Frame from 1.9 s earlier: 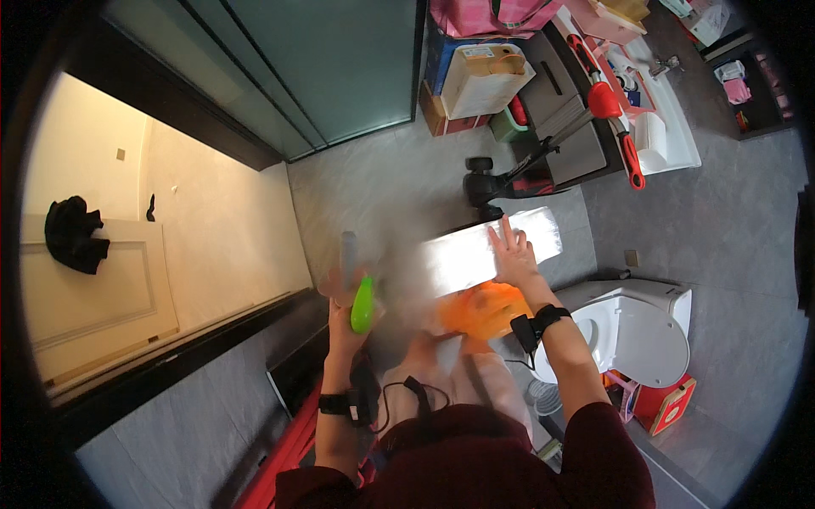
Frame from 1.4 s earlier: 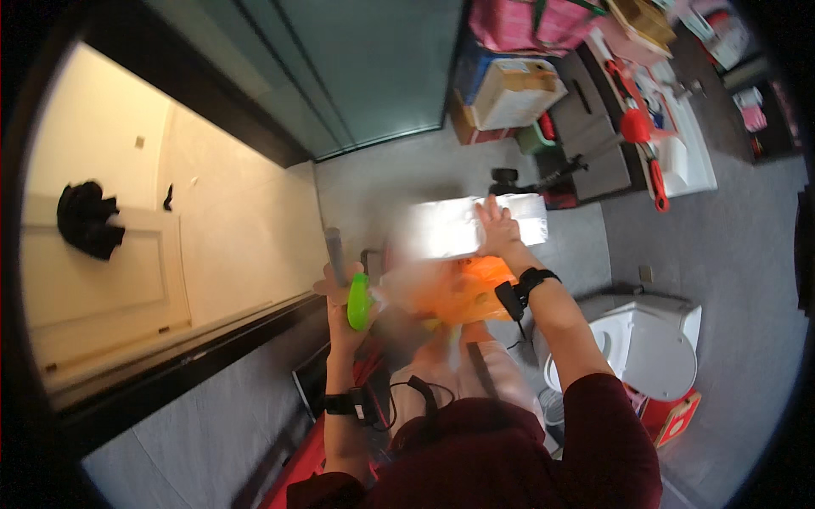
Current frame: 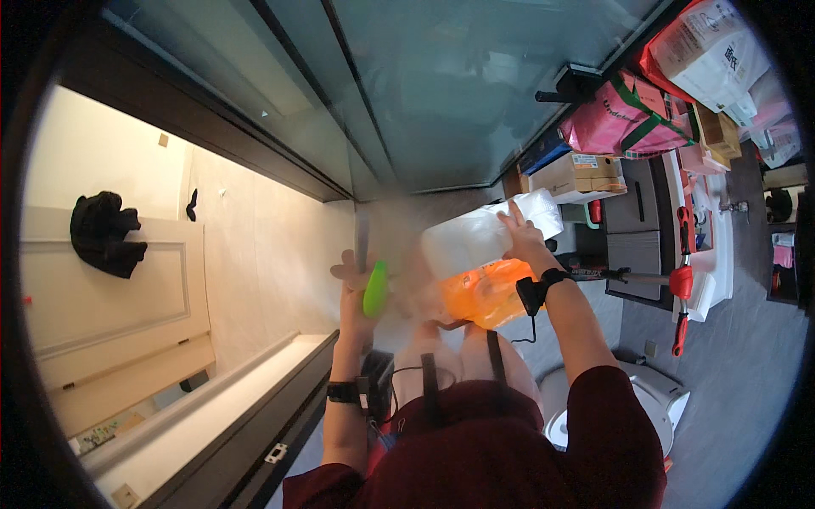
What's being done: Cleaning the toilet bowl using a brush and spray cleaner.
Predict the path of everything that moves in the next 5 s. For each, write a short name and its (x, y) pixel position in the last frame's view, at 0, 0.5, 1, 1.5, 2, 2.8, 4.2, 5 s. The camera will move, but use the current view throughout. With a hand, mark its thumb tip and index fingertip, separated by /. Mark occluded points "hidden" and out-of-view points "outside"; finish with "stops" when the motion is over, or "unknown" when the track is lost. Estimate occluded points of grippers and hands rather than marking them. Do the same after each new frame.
spray cleaner bottle with green trigger head: (376, 291) (374, 256) (439, 219) (516, 210) (626, 334) (624, 472) (628, 434) (628, 441)
gray toilet brush with pink flower-shaped guard: (358, 263) (363, 225) (429, 188) (523, 166) (648, 307) (657, 450) (664, 386) (661, 398)
red wheeled case stacked with white pack and orange bag: (486, 261) (499, 213) (498, 203) (526, 178) stops
left hand: (393, 290)/(379, 264) (385, 261)/(382, 235) (456, 224)/(438, 192) (529, 224)/(534, 191) (621, 343)/(635, 331) (633, 467)/(645, 462) (658, 392)/(662, 389) (655, 404)/(658, 401)
right hand: (507, 256)/(499, 212) (527, 196)/(520, 156) (533, 177)/(530, 137) (546, 210)/(557, 175) (613, 349)/(639, 337) (627, 466)/(630, 472) (634, 429)/(633, 429) (633, 436)/(632, 436)

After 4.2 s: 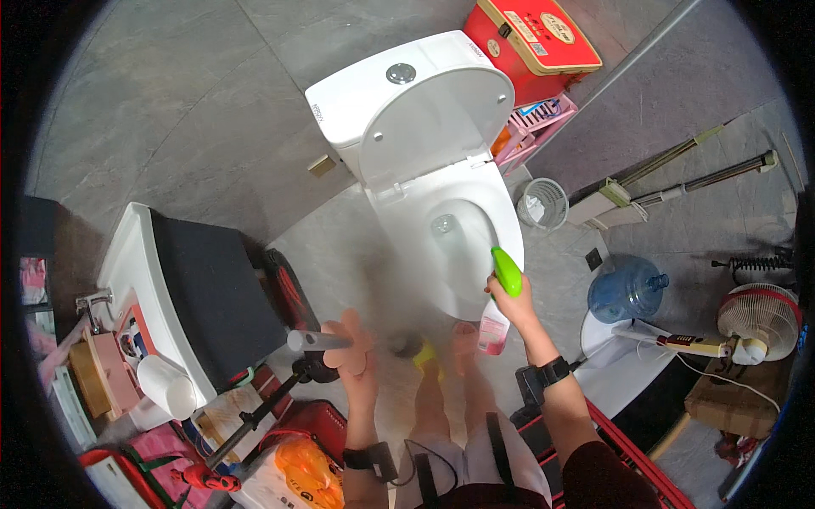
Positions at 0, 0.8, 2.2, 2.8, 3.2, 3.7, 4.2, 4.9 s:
spray cleaner bottle with green trigger head: (500, 295) (516, 297) (477, 332) (506, 372) (534, 378) (533, 369) (500, 381) (527, 353)
gray toilet brush with pink flower-shaped guard: (350, 344) (374, 348) (353, 386) (375, 345) (400, 331) (419, 306) (437, 317) (457, 321)
left hand: (370, 351)/(360, 335) (394, 352)/(387, 340) (374, 390)/(367, 378) (405, 364)/(398, 348) (403, 331)/(409, 321) (431, 351)/(433, 355) (454, 362)/(454, 357) (459, 368)/(460, 364)
right hand: (487, 280)/(490, 271) (503, 282)/(506, 275) (459, 321)/(465, 309) (492, 361)/(497, 347) (522, 364)/(530, 354) (518, 360)/(528, 342) (486, 381)/(493, 358) (513, 350)/(521, 330)

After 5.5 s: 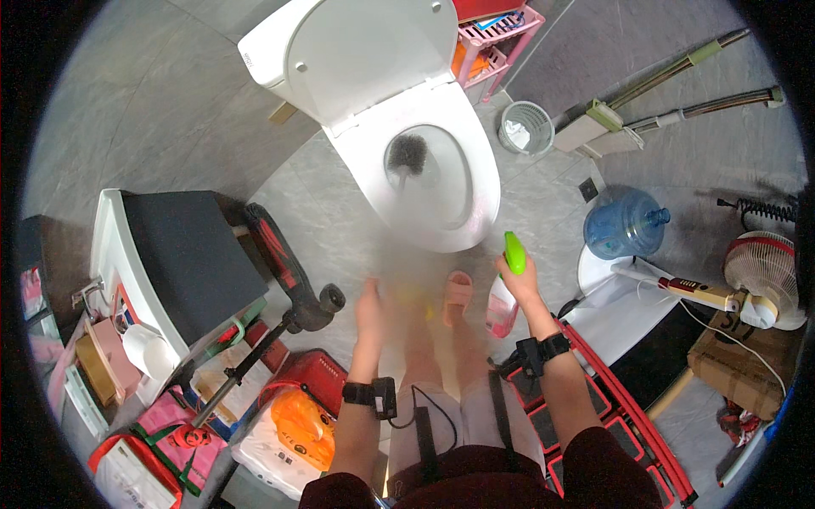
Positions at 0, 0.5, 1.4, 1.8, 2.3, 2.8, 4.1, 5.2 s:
spray cleaner bottle with green trigger head: (509, 275) (505, 243) (449, 262) (491, 293) (480, 261) (476, 297) (389, 359) (330, 480)
gray toilet brush with pink flower-shaped guard: (396, 210) (386, 217) (341, 240) (354, 254) (369, 252) (360, 264) (304, 303) (291, 438)
left hand: (389, 287)/(379, 281) (379, 288)/(365, 276) (355, 306)/(343, 302) (367, 323)/(356, 316) (377, 323)/(365, 317) (370, 337)/(358, 329) (389, 381)/(370, 354) (348, 490)/(324, 470)
right hand: (494, 257)/(503, 242) (491, 223)/(496, 210) (426, 256)/(433, 238) (472, 282)/(482, 270) (460, 252)/(468, 235) (454, 289)/(463, 267) (370, 368)/(378, 346) (303, 475)/(294, 448)

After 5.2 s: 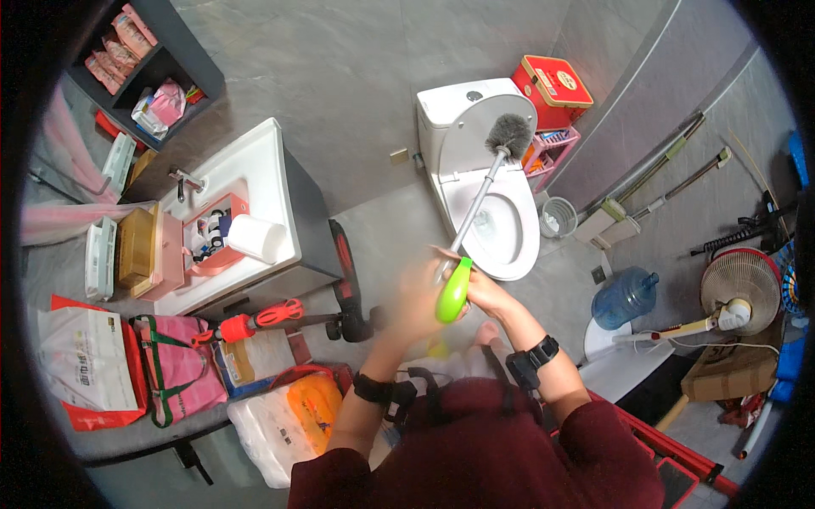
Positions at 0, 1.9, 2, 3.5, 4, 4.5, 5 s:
spray cleaner bottle with green trigger head: (452, 293) (432, 227) (433, 227) (423, 241) (426, 240) (416, 241) (425, 234)
gray toilet brush with pink flower-shaped guard: (474, 207) (508, 183) (515, 183) (471, 211) (468, 213) (467, 220) (472, 222)
left hand: (462, 308)/(455, 277) (444, 230)/(436, 218) (442, 230)/(435, 217) (431, 244)/(425, 232) (436, 243)/(429, 232) (426, 244)/(418, 233) (435, 237)/(429, 226)
right hand: (442, 270)/(433, 261) (515, 202)/(517, 201) (520, 201)/(522, 201) (484, 233)/(487, 233) (482, 239)/(486, 234) (481, 244)/(483, 245) (480, 249)/(483, 247)

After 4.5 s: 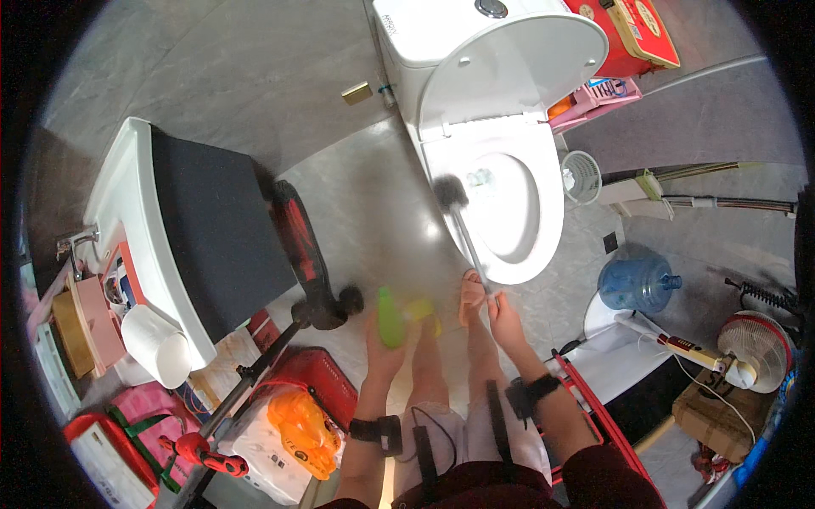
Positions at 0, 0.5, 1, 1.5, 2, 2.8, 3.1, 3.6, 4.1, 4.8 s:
spray cleaner bottle with green trigger head: (390, 319) (403, 315) (427, 306) (458, 300) (474, 291) (489, 276) (481, 282) (479, 280) (487, 290) (459, 349)
gray toilet brush with pink flower-shaped guard: (470, 247) (477, 250) (528, 200) (550, 213) (577, 222) (573, 179) (571, 225) (577, 237) (570, 286) (549, 311)
left hand: (407, 321)/(393, 306) (420, 317)/(410, 300) (436, 309)/(430, 294) (469, 302)/(462, 285) (489, 298)/(479, 277) (504, 288)/(495, 266) (493, 289)/(488, 271) (492, 286)/(486, 264) (503, 299)/(495, 279) (464, 356)/(464, 342)
right hand: (490, 297)/(492, 291) (488, 301)/(492, 293) (529, 238)/(530, 235) (561, 249)/(562, 245) (591, 263)/(591, 260) (586, 217)/(581, 218) (583, 259)/(578, 260) (592, 281)/(592, 277) (591, 326)/(593, 317) (565, 352)/(570, 343)

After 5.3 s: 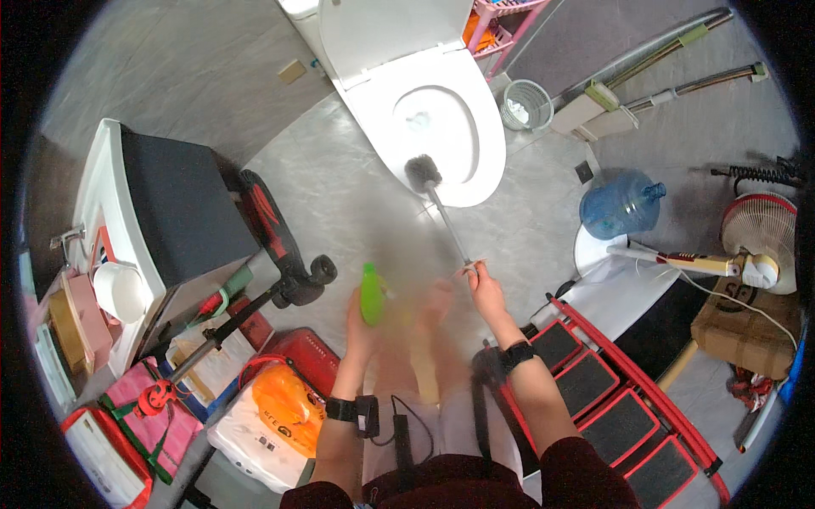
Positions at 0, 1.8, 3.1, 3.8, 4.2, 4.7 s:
spray cleaner bottle with green trigger head: (372, 295) (299, 271) (348, 228) (341, 212) (358, 196) (364, 192)
gray toilet brush with pink flower-shaped guard: (448, 225) (446, 238) (450, 107) (404, 119) (408, 135) (435, 160)
left hand: (387, 299)/(377, 281) (313, 276)/(305, 264) (367, 232)/(353, 216) (356, 214)/(342, 196) (367, 195)/(357, 184) (377, 194)/(367, 182)
right hand: (470, 271)/(476, 259) (442, 285)/(447, 280) (453, 118)/(448, 125) (412, 130)/(414, 137) (420, 157)/(420, 152) (467, 189)/(460, 178)

